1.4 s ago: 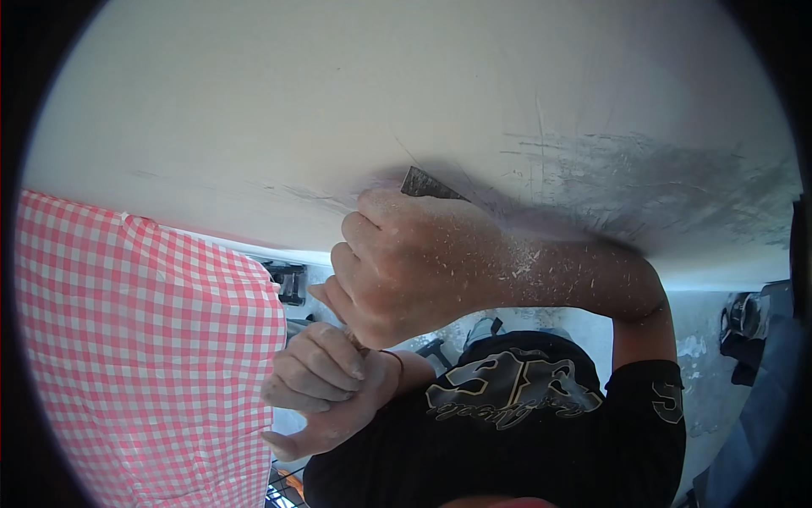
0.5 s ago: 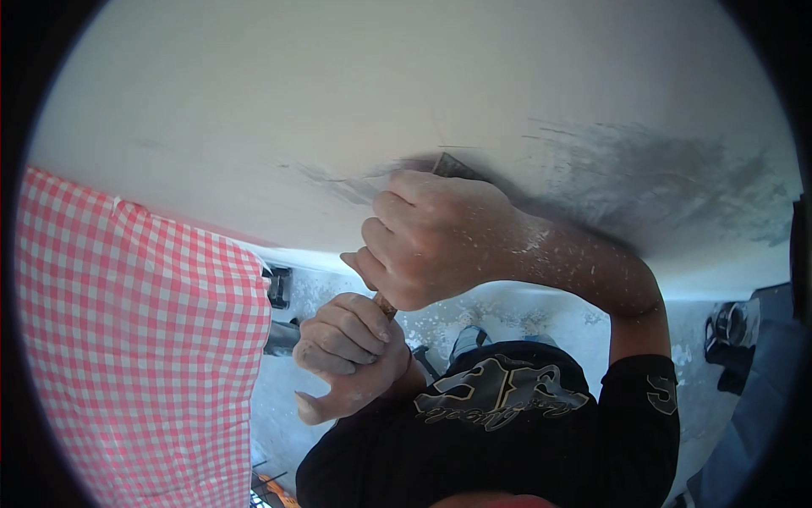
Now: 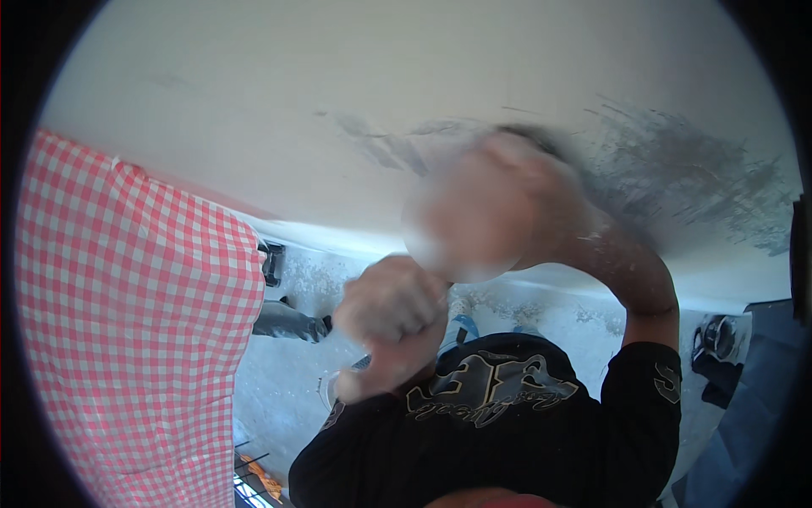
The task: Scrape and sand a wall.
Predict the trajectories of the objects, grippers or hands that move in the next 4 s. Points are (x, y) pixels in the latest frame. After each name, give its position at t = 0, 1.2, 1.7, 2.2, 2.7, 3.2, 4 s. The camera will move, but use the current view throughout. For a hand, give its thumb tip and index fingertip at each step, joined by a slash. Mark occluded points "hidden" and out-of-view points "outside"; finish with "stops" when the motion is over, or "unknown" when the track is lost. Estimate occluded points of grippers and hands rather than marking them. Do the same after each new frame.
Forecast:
metal scraper with wooden handle: (463, 229) (556, 241) (437, 197) (445, 203) (526, 219) (484, 230) (493, 256)
left hand: (341, 379)/(395, 338) (442, 366)/(472, 322) (297, 366)/(362, 336) (311, 361)/(373, 333) (416, 384)/(436, 333) (474, 268)/(427, 239) (467, 294)/(467, 309)
right hand: (444, 206)/(483, 209) (514, 206)/(554, 205) (386, 203)/(435, 188) (411, 195)/(470, 194) (476, 202)/(523, 204) (463, 237)/(486, 227) (560, 256)/(555, 243)

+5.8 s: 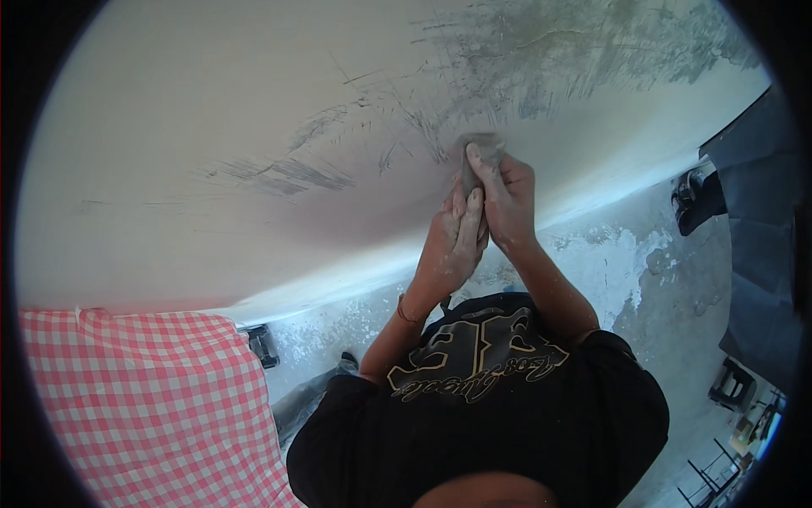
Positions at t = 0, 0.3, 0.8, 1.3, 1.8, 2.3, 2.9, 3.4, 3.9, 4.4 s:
metal scraper with wooden handle: (476, 188) (468, 208) (463, 207) (465, 188) (459, 206) (457, 220) (458, 245) (430, 271) (478, 356) (460, 346)
left hand: (471, 191)/(479, 204) (466, 212)/(482, 230) (463, 213)/(464, 198) (469, 190)/(480, 190) (459, 207)/(474, 244) (486, 227)/(477, 248) (500, 290)/(479, 273) (465, 290)/(475, 267) (503, 359)/(514, 278) (470, 339)/(487, 285)
right hand: (477, 152)/(462, 179) (455, 175)/(445, 191) (455, 172)/(446, 192) (459, 147)/(445, 176) (486, 217)/(471, 184) (473, 230)/(452, 197) (466, 254)/(442, 239) (501, 286)/(513, 301) (502, 280)/(513, 295) (501, 252)/(500, 259)

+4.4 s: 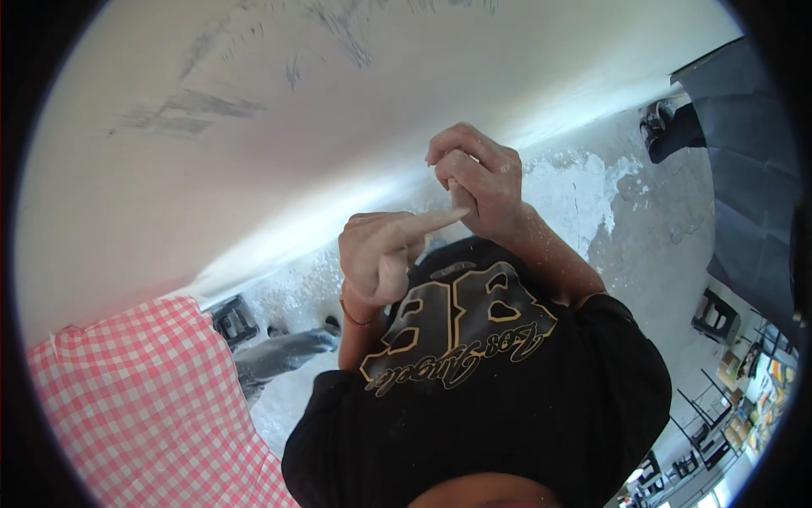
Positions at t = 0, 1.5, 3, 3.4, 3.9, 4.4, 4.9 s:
metal scraper with wooden handle: (412, 282) (360, 146) (354, 141) (353, 138) (370, 112) (365, 143) (364, 141)
left hand: (420, 271)/(439, 206) (389, 175)/(363, 197) (350, 165)/(373, 169) (350, 165)/(370, 171) (346, 132)/(360, 146) (404, 213)/(365, 199) (389, 166)/(355, 168)
right hand: (452, 168)/(451, 175) (333, 166)/(349, 144) (351, 144)/(356, 130) (339, 150)/(350, 132) (344, 109)/(346, 102) (342, 148)/(361, 122) (334, 151)/(351, 122)

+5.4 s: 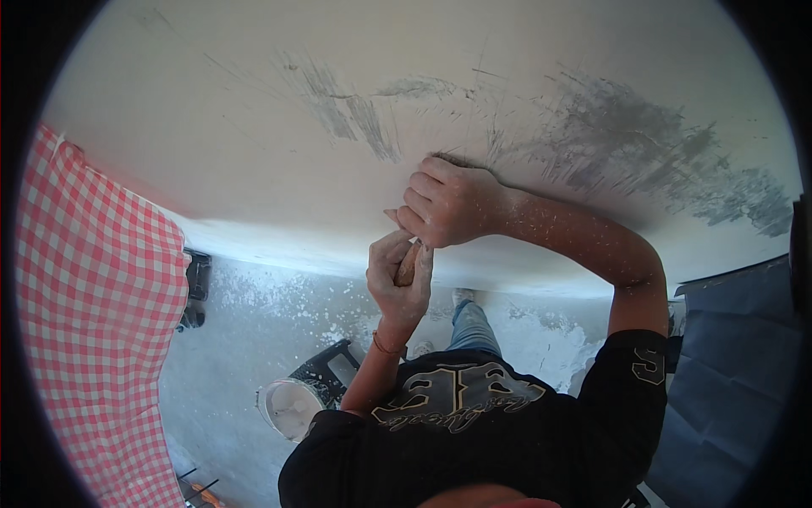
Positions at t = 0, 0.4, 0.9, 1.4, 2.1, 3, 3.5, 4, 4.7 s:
metal scraper with wooden handle: (429, 222) (434, 219) (441, 229) (443, 231) (441, 237) (442, 234) (450, 241) (442, 233) (464, 243)
left hand: (422, 245)/(402, 232) (425, 244)/(403, 234) (437, 256)/(417, 250) (444, 260)/(423, 253) (447, 270)/(425, 262) (437, 258)/(416, 255) (455, 268)/(435, 260) (445, 257)/(425, 253) (466, 268)/(445, 260)
right hand: (400, 212)/(426, 203) (407, 203)/(422, 194) (420, 220)/(439, 214) (425, 215)/(443, 213) (424, 224)/(435, 220) (426, 220)/(435, 216) (432, 222)/(449, 221) (432, 222)/(433, 213) (447, 230)/(461, 224)

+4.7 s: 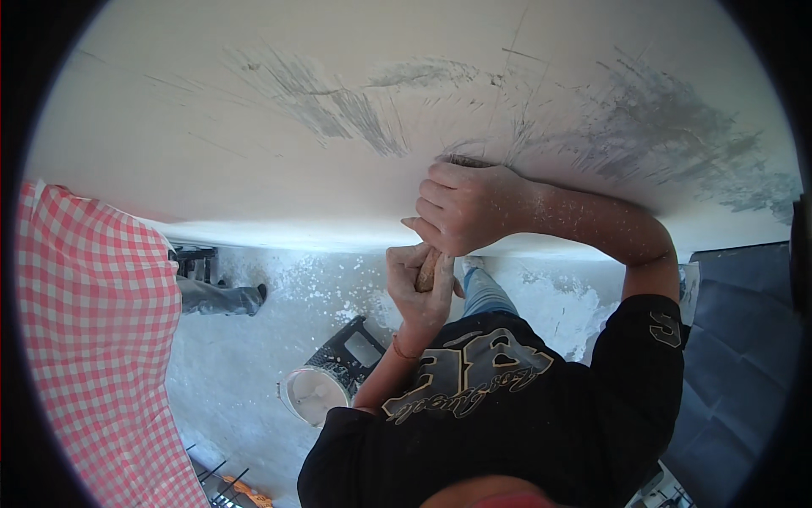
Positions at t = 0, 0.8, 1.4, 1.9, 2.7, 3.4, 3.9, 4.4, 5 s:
metal scraper with wooden handle: (444, 229) (453, 229) (455, 227) (441, 211) (447, 215) (449, 214) (447, 203) (478, 214) (541, 281)
left hand: (448, 258)/(424, 249) (455, 253)/(430, 250) (448, 251)/(426, 243) (448, 236)/(424, 232) (455, 235)/(433, 233) (458, 243)/(434, 236) (447, 226)/(426, 215) (467, 253)/(463, 226) (525, 309)/(531, 290)
right hand: (422, 216)/(438, 207) (424, 223)/(455, 213) (423, 203)/(452, 203) (428, 199)/(432, 189) (442, 204)/(458, 197) (438, 203)/(431, 196) (430, 182)/(431, 174) (507, 220)/(500, 203) (548, 274)/(526, 267)

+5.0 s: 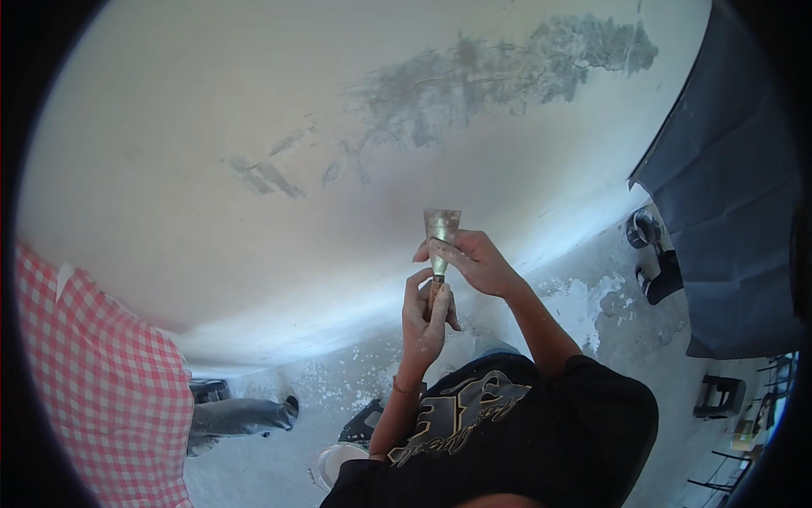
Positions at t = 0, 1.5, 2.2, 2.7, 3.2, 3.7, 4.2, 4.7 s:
metal scraper with wooden handle: (439, 258) (480, 182) (458, 181) (447, 175) (449, 192) (440, 184) (435, 198) (425, 204)
left hand: (440, 286)/(440, 272) (463, 145)/(481, 151) (436, 143)/(468, 150) (426, 128)/(453, 136) (428, 152)/(454, 158) (421, 141)/(449, 150) (411, 156)/(445, 162) (406, 169)/(439, 176)
right hand: (435, 247)/(421, 253) (472, 166)/(467, 188) (452, 167)/(446, 193) (440, 156)/(431, 181) (441, 174)/(429, 182) (432, 167)/(428, 198) (425, 176)/(422, 206) (420, 188)/(411, 214)

